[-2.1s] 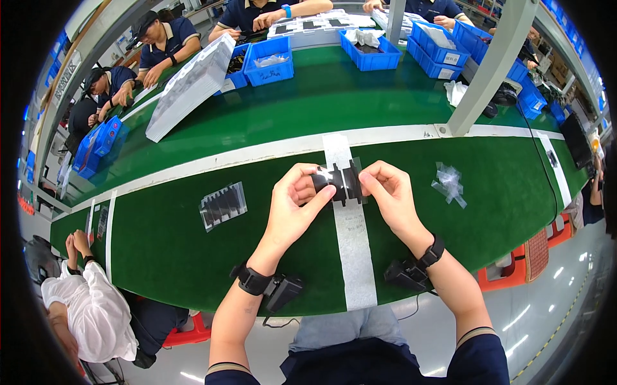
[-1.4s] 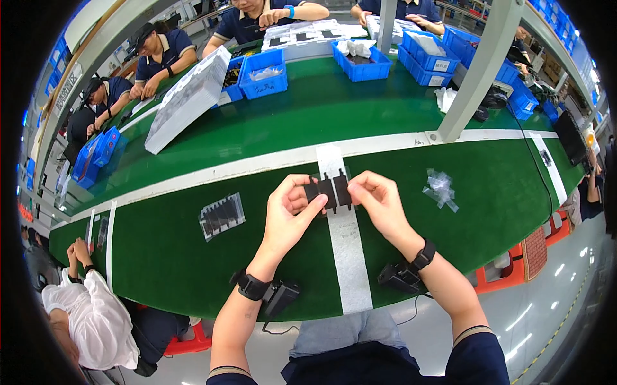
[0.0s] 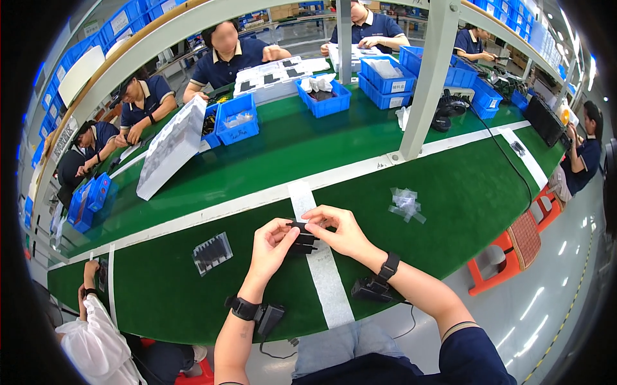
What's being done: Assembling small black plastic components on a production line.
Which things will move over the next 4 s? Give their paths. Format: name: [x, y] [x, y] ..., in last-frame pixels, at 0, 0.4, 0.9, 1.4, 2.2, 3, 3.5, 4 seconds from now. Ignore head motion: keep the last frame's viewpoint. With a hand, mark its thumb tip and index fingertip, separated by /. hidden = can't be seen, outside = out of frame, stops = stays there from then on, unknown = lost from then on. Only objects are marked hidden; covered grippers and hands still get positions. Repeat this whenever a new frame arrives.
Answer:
clear film sheet with black plastic pieces: [302, 239] [298, 243] [304, 243] [302, 244] [313, 256] [313, 250] stops
left hand: [296, 230]/[296, 225] [294, 229]/[292, 233] [299, 231]/[296, 234] [296, 229]/[294, 231] [316, 256]/[312, 243] [305, 237]/[296, 220] [299, 235]/[296, 224] [295, 235]/[295, 223]
right hand: [307, 227]/[303, 218] [303, 232]/[301, 226] [304, 229]/[303, 229] [313, 212]/[310, 216] [413, 200]/[416, 187] [330, 186]/[329, 180] [329, 192]/[326, 189] [326, 197]/[322, 190]

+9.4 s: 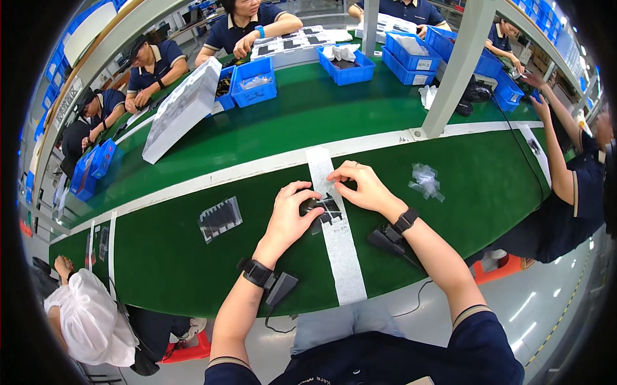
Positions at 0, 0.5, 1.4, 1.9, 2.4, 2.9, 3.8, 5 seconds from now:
right hand: [339, 187]/[332, 180] [335, 188]/[329, 186] [335, 191]/[328, 187] [335, 199]/[331, 194] [340, 188]/[331, 187] [347, 187]/[333, 189] [341, 189]/[333, 189] [339, 191]/[329, 189]

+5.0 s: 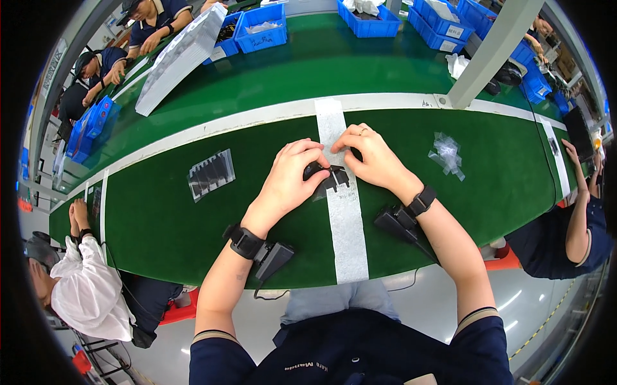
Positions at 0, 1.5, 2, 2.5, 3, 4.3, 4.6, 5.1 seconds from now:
clear film sheet with black plastic pieces: [330, 180] [330, 178] [332, 178] [330, 175] [331, 178] [327, 186] [330, 172] [330, 161]
left hand: [326, 174]/[323, 166] [325, 181]/[327, 172] [324, 183]/[323, 178] [322, 186]/[323, 179] [322, 191]/[321, 185] [311, 170]/[311, 163] [317, 157]/[317, 154] [323, 156]/[322, 155]
right hand: [350, 153]/[338, 151] [350, 152]/[340, 151] [350, 153]/[339, 152] [348, 150]/[338, 149] [350, 153]/[339, 150] [339, 156]/[335, 150] [332, 162]/[331, 153] [330, 154]/[330, 135]

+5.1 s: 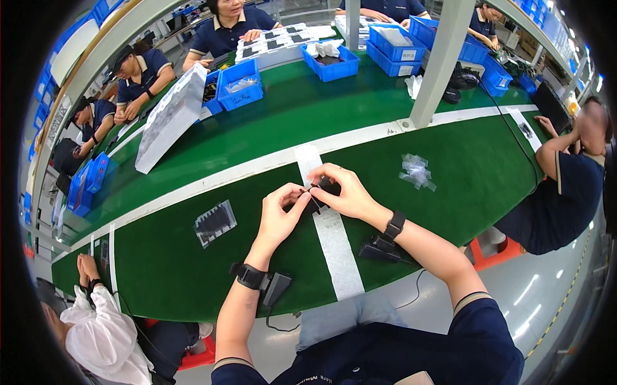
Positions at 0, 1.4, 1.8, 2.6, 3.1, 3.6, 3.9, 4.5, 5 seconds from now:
right hand: [313, 192]/[310, 177] [314, 192]/[312, 180] [312, 193]/[314, 184] [313, 192]/[316, 185] [315, 189]/[316, 184] [316, 190]/[315, 185] [317, 189]/[317, 167] [318, 190]/[311, 166] [320, 187]/[316, 163]

